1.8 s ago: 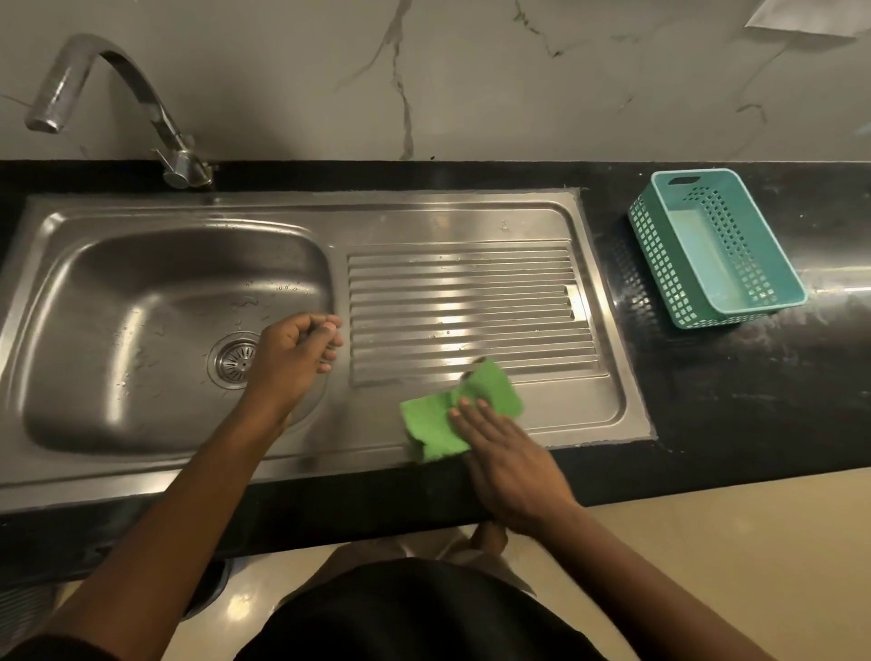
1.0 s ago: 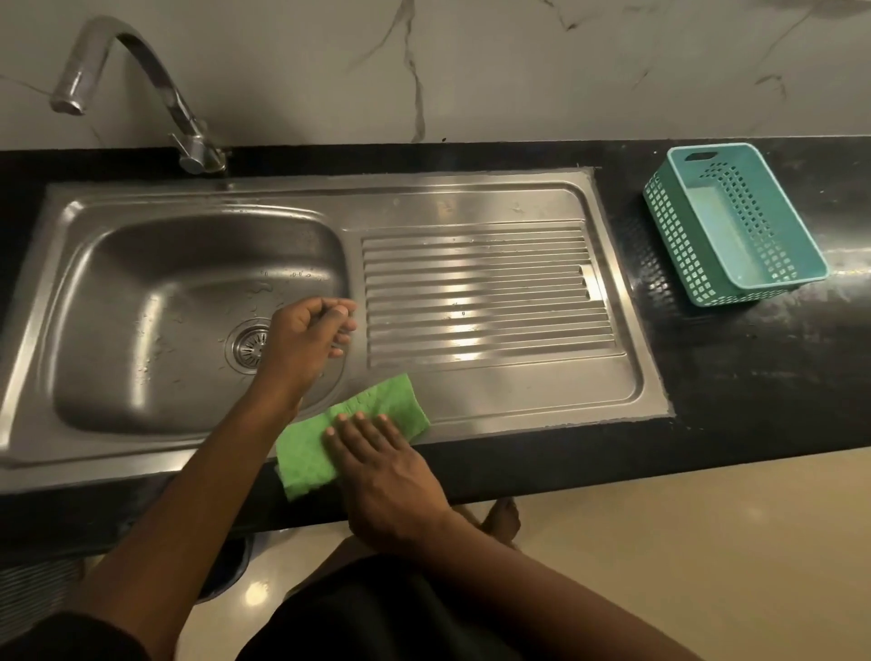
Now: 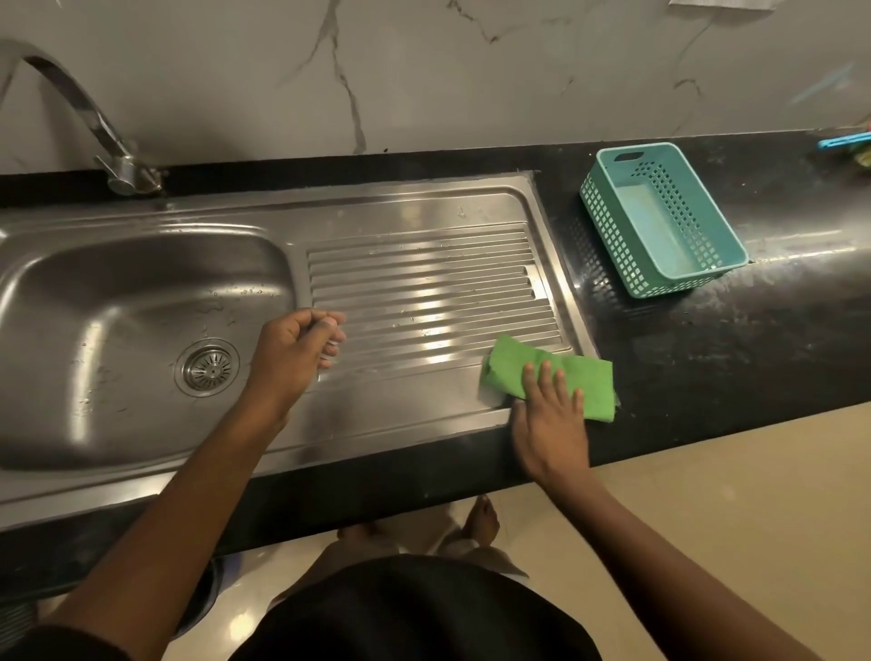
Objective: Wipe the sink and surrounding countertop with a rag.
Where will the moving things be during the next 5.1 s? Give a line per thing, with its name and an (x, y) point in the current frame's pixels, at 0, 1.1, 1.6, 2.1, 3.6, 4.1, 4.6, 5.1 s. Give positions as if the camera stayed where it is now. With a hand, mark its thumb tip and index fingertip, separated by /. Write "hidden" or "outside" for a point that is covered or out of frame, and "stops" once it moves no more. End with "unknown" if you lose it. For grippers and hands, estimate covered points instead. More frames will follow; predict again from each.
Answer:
green rag: (550, 375) (554, 343) (331, 360) (517, 324) (481, 315) (380, 334) (490, 304) (325, 328)
left hand: (329, 319)/(344, 316) (294, 304)/(309, 301) (259, 307)/(276, 302) (267, 303)/(284, 298) (274, 308)/(291, 304) (278, 293)/(296, 290) (248, 306)/(265, 300) (237, 300)/(253, 296)
right hand: (520, 397)/(533, 361) (541, 364)/(550, 333) (316, 406)/(315, 364) (513, 346)/(509, 316) (453, 330)/(474, 307) (385, 368)/(370, 334) (470, 320)/(487, 300) (332, 361)/(318, 329)

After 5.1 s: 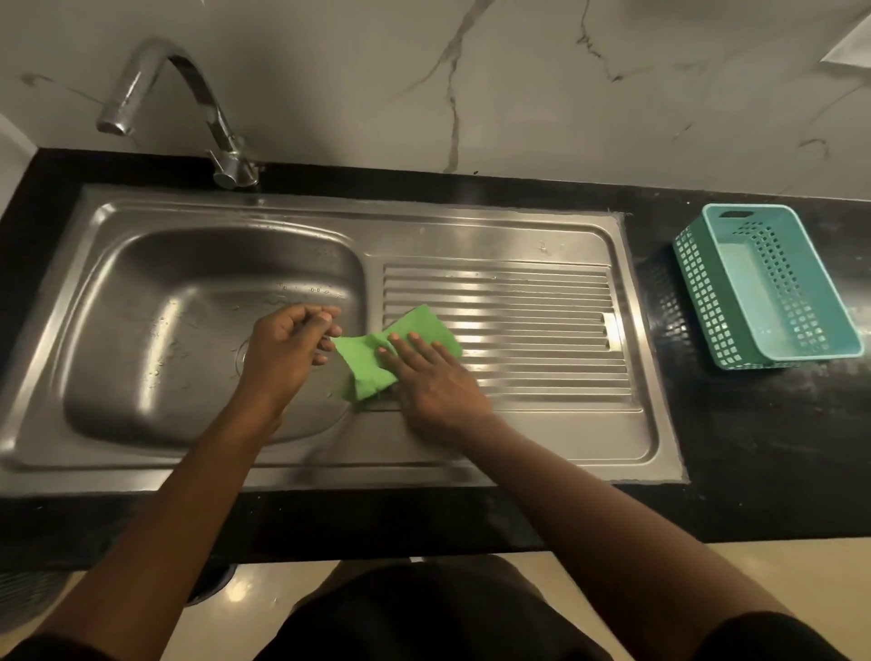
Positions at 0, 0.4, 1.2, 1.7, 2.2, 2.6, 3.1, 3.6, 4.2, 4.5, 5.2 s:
green rag: (395, 349) (587, 339) (411, 331) (569, 313) (422, 318) (587, 298) (384, 287) (578, 288) (393, 278) (430, 286) (467, 261)
left hand: (322, 315)/(337, 312) (338, 314)/(352, 311) (339, 308)/(354, 305) (342, 311)/(356, 307) (339, 304)/(353, 302) (343, 310)/(357, 306) (333, 304)/(346, 300) (333, 315)/(349, 308) (314, 322)/(329, 317) (323, 318)/(337, 316) (328, 328)/(342, 323)
right hand: (397, 384)/(387, 348) (575, 364)/(581, 330) (415, 365)/(405, 328) (542, 327)/(565, 306) (429, 349)/(419, 312) (573, 317)/(585, 293) (368, 323)/(371, 291) (576, 312)/(579, 285) (376, 300)/(385, 278) (436, 315)/(426, 282) (443, 279)/(464, 255)

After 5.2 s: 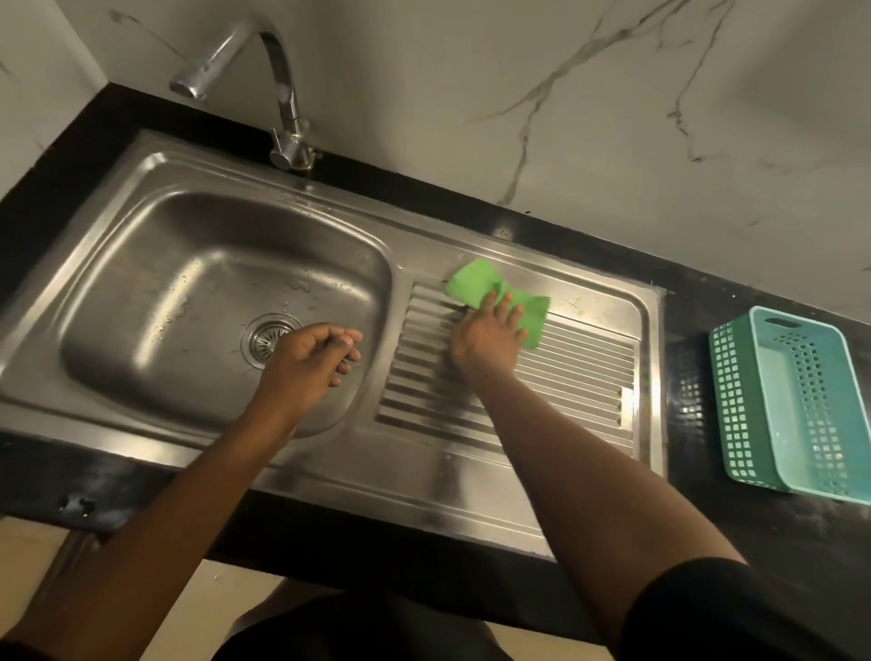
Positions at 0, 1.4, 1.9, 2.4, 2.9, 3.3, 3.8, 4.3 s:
green rag: (498, 300) (484, 340) (502, 389) (634, 385) (568, 297) (445, 287) (619, 306) (411, 261)
left hand: (344, 339)/(360, 336) (341, 335)/(357, 332) (390, 336)/(405, 339) (417, 341)/(431, 342) (376, 344)/(393, 343) (378, 338)/(394, 337) (362, 340)/(377, 339) (347, 332)/(363, 330)
right hand: (470, 313)/(496, 293) (460, 366)/(482, 335) (497, 426)/(502, 382) (626, 401)/(646, 381) (541, 312)/(563, 291) (443, 317)/(440, 283) (604, 327)/(622, 306) (394, 282)/(404, 258)

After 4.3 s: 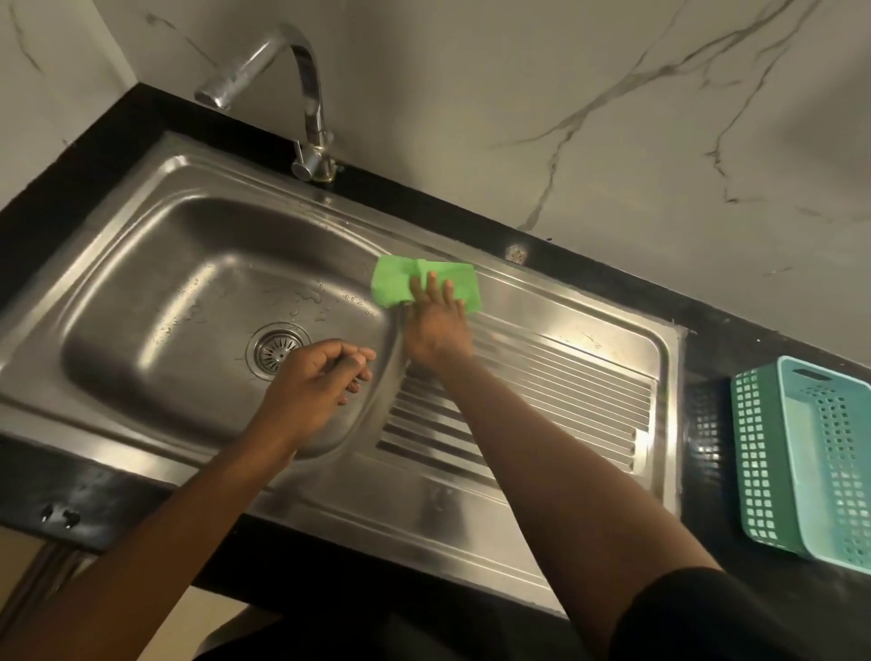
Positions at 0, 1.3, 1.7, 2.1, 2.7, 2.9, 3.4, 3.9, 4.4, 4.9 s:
green rag: (426, 282) (451, 240) (542, 254) (594, 283) (475, 297) (508, 311) (403, 352) (512, 400) (388, 424) (624, 610)
left hand: (355, 356)/(371, 355) (320, 362)/(339, 357) (316, 369)/(333, 365) (307, 370)/(324, 366) (280, 368)/(297, 366) (265, 377)/(286, 373) (265, 387)/(285, 385) (266, 406)/(285, 404) (299, 415)/(320, 416) (275, 489)/(297, 492)
right hand: (407, 303)/(418, 278) (426, 257)/(435, 230) (527, 277)/(534, 247) (557, 279)/(582, 265) (470, 324)/(468, 289) (493, 324)/(499, 301) (400, 391)/(404, 346) (479, 412)/(508, 387) (376, 467)/(380, 417) (618, 657)/(625, 606)

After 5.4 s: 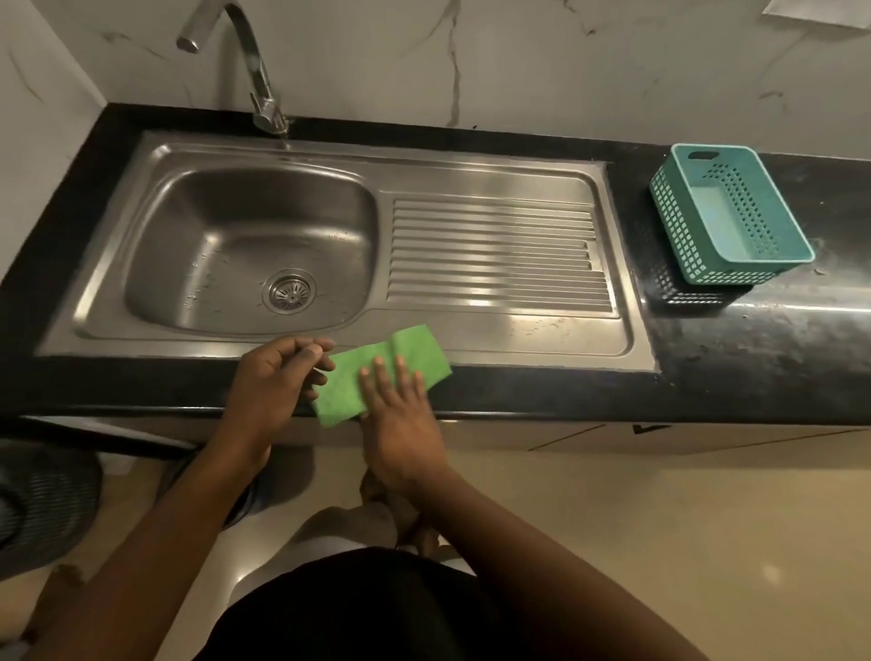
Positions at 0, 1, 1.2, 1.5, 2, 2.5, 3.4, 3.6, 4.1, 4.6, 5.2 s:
green rag: (381, 371) (252, 379) (196, 365) (123, 336) (278, 341) (123, 357) (121, 365) (66, 347) (46, 354) (110, 175) (87, 311)
left hand: (312, 349)/(332, 344) (124, 351)/(145, 342) (76, 343)/(99, 335) (25, 313)/(46, 305) (35, 281)/(51, 272) (7, 299)/(24, 289) outside outside outside outside/(7, 291) (13, 232)/(29, 225)
right hand: (366, 414)/(368, 368) (253, 423)/(237, 378) (199, 404)/(175, 364) (96, 386)/(80, 345) (305, 357)/(268, 335) (158, 359)/(118, 334) (152, 380)/(107, 365) (86, 392)/(33, 359) (52, 397)/(17, 379) (110, 200)/(96, 171) (95, 340)/(59, 321)

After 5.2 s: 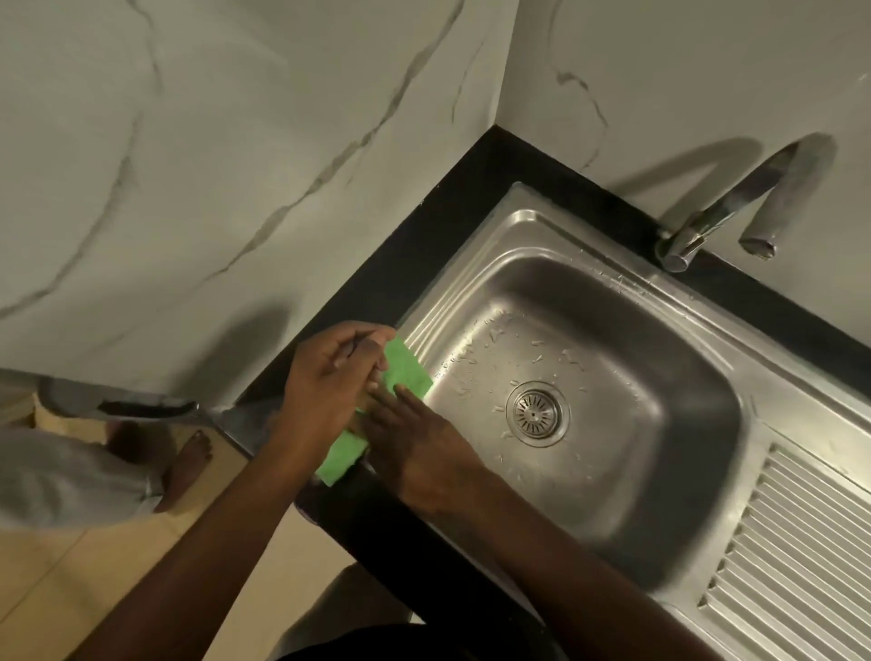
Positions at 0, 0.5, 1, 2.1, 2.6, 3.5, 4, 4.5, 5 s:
green rag: (376, 405) (501, 215) (409, 370) (386, 428) (495, 302) (555, 244) (719, 351) (762, 419) outside
left hand: (378, 338)/(393, 334) (397, 334)/(412, 330) (391, 326)/(405, 319) (384, 330)/(401, 324) (385, 326)/(402, 320) (436, 351)/(455, 348) (462, 357)/(482, 355) (475, 377)/(496, 378) (519, 393)/(541, 397)
right hand: (369, 449)/(349, 404) (491, 238)/(502, 199) (382, 410)/(377, 358) (392, 474)/(370, 422) (528, 287)/(503, 272) (566, 277)/(565, 224) (721, 403)/(737, 341) (756, 445)/(786, 423) outside

